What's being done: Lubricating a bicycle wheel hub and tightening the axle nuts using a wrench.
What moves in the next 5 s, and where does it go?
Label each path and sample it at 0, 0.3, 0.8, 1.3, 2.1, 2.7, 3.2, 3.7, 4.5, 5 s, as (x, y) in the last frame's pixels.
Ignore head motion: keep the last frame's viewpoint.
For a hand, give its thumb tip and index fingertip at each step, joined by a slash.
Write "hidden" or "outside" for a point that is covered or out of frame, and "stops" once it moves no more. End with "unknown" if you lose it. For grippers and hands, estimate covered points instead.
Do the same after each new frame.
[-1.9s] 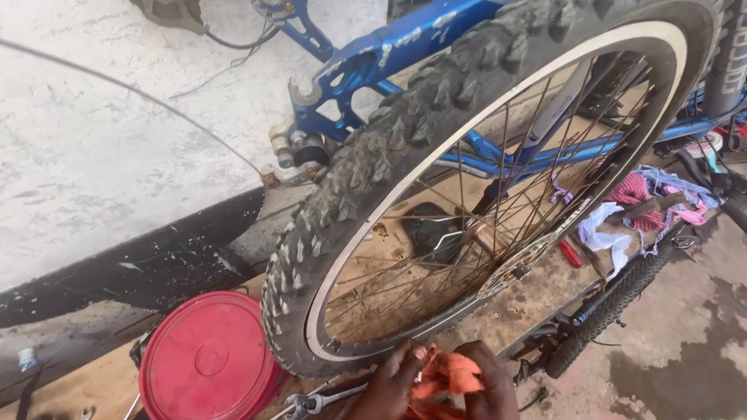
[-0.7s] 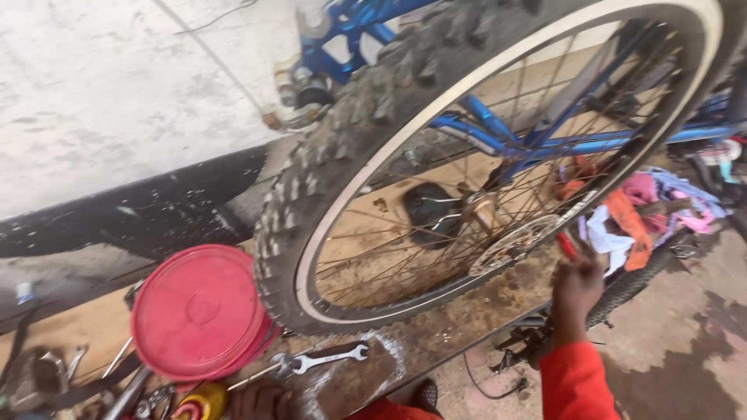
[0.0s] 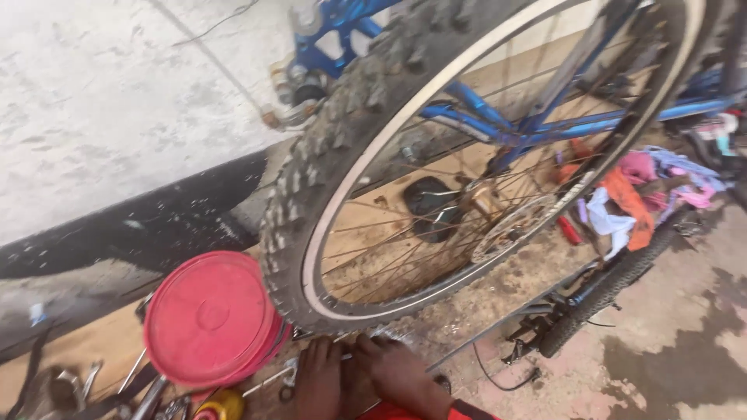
silver open-ended wrench: (347, 357) (347, 357) (470, 299) (651, 215) (608, 209) (600, 198) (587, 248) (569, 257) (598, 198) (588, 202)
flat red-handled cone wrench: hidden hidden hidden (496, 269) (476, 264) (479, 255) (477, 275) (502, 236) (515, 232) (518, 235)
left hand: (345, 364)/(348, 351) (342, 356)/(341, 350) (383, 367)/(383, 361) (532, 258)/(506, 263) (456, 285)/(452, 274) (472, 276)/(462, 292) (460, 291)/(475, 289) (490, 268)/(497, 247) (513, 275)/(518, 245) (506, 282)/(515, 256)
right hand: (367, 368)/(349, 350) (374, 371)/(365, 358) (497, 356)/(491, 349) (551, 268)/(543, 268) (519, 245)/(528, 236) (545, 245)/(523, 259) (545, 279)/(526, 301) (532, 292)/(508, 310) (524, 242)/(528, 255) (530, 244)/(536, 249)

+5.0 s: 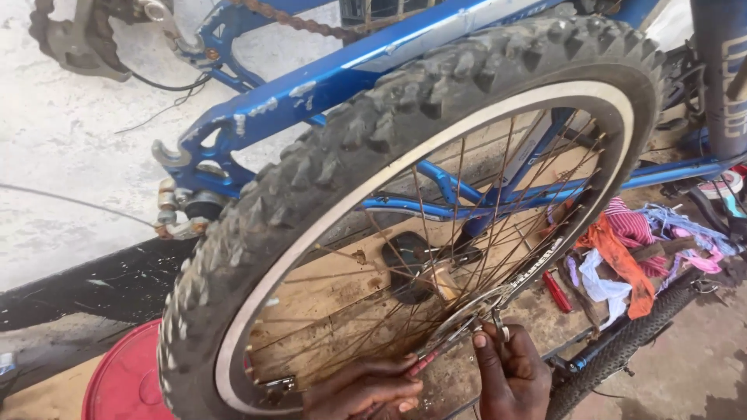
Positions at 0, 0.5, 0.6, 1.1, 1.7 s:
silver open-ended wrench: (500, 331) (523, 342) (529, 339) (642, 320) (592, 241)
flat red-handled cone wrench: (427, 359) (412, 363) (409, 369) (377, 380) (324, 397)
bicycle wheel with knobby tire: (426, 251) (426, 251) (426, 251) (406, 261) (387, 265)
left hand: (407, 419)/(420, 386) outside/(394, 368) (386, 419)/(393, 380) (337, 411)/(363, 395) (322, 407)/(355, 370)
right hand: (480, 335)/(487, 341) (494, 339)/(491, 332) (505, 339)/(498, 334) (613, 318)/(582, 306) (526, 251)/(506, 190)

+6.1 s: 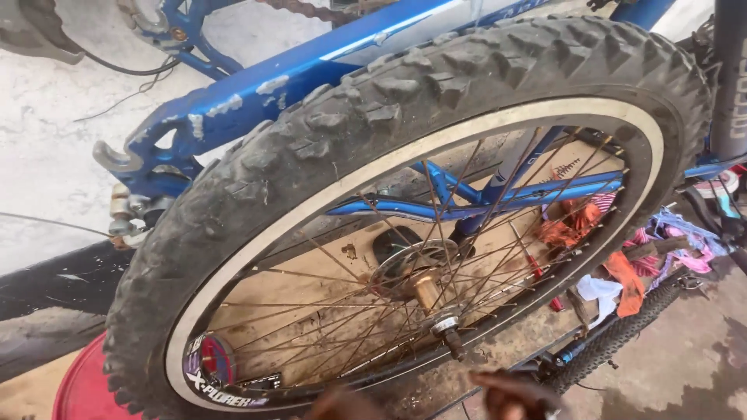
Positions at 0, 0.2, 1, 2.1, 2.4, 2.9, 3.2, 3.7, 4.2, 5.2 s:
silver open-ended wrench: (546, 408) (540, 407) (518, 401) (481, 376) (456, 391) (464, 378) (465, 376) (460, 383) (471, 369) (482, 362)
flat red-handled cone wrench: hidden hidden (388, 380) (407, 365) (407, 369) (413, 370) (415, 379) (418, 377) (424, 369) (426, 371)
bicycle wheel with knobby tire: (418, 257) (418, 257) (418, 257) (418, 257) (417, 272) (413, 265) (405, 267) (391, 276) (396, 281) (398, 281)
right hand: (536, 401)/(488, 375) (458, 410)/(444, 404) (477, 370)/(465, 382) (474, 376)/(454, 376) (456, 383)/(448, 378) (460, 380)/(447, 379) (464, 382)/(443, 380) (464, 374)/(444, 358) (461, 371)/(476, 349) (471, 345)/(466, 365)

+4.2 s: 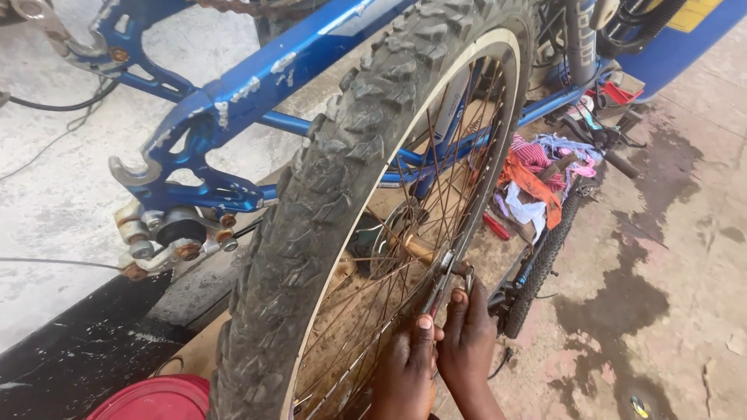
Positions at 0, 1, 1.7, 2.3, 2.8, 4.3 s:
silver open-ended wrench: (467, 292) (472, 286) (506, 223) (548, 320) (482, 319) (509, 308)
flat red-handled cone wrench: (432, 306) (434, 306) (458, 336) (435, 303) (442, 296) (437, 300)
bicycle wheel with knobby tire: (394, 228) (396, 229) (450, 249) (401, 213) (404, 215) (401, 220)
left hand: (424, 317)/(443, 324) (430, 317)/(450, 344) (441, 351)/(451, 374) (427, 319)/(437, 312) (432, 316)/(446, 321) (431, 315)/(442, 318)
right hand: (461, 296)/(465, 277) (459, 276)/(459, 294) (511, 205)/(507, 198) (528, 279)/(510, 270) (469, 278)/(476, 271) (493, 301)/(475, 293)

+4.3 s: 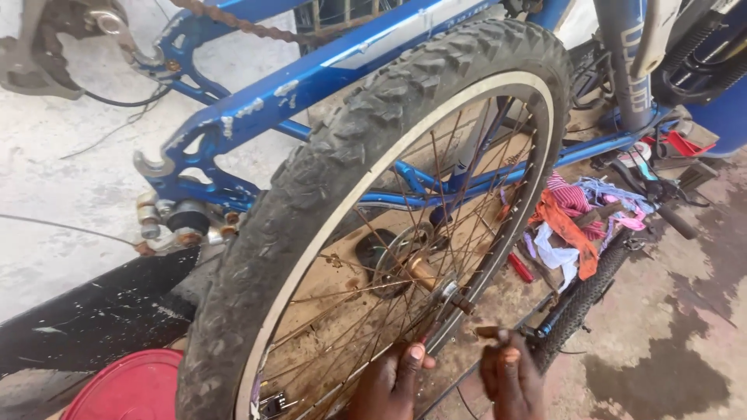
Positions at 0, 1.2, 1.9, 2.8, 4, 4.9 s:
silver open-ended wrench: (504, 356) (462, 335) (466, 338) (468, 332) (485, 328) (504, 316)
left hand: (417, 345)/(432, 351) (421, 348)/(433, 368) (423, 347)/(435, 368) (420, 345)/(433, 371) (423, 339)/(432, 367) (411, 338)/(425, 367)
right hand: (487, 344)/(472, 332) (468, 330)/(454, 332) (469, 334)/(462, 330) (471, 332)/(456, 329) (464, 307)/(469, 320) (447, 313)/(470, 315)

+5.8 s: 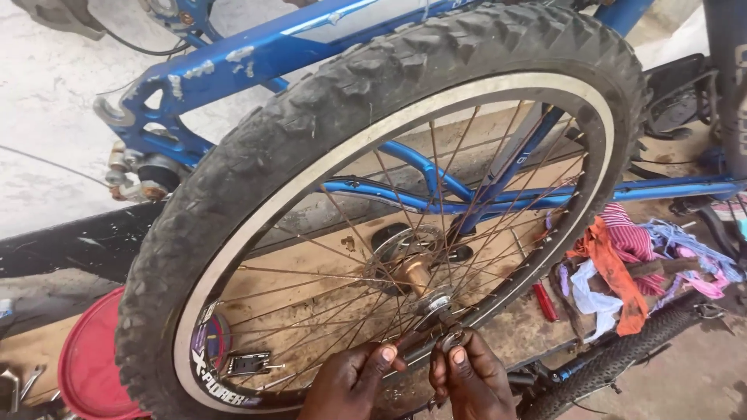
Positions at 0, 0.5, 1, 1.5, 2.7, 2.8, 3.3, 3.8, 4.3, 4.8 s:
silver open-ended wrench: (446, 356) (468, 347) (475, 334) (458, 348) (462, 347) (496, 351) (442, 362) (444, 351) (486, 331) (530, 310)
right hand: (455, 348)/(445, 351) (461, 343)/(463, 357) (465, 337)/(469, 345) (461, 344)/(453, 347) (442, 326)/(450, 324) (438, 326)/(454, 325) (446, 357)/(434, 350) (456, 345)/(452, 343) (471, 329)/(467, 332) (530, 324)/(516, 315)

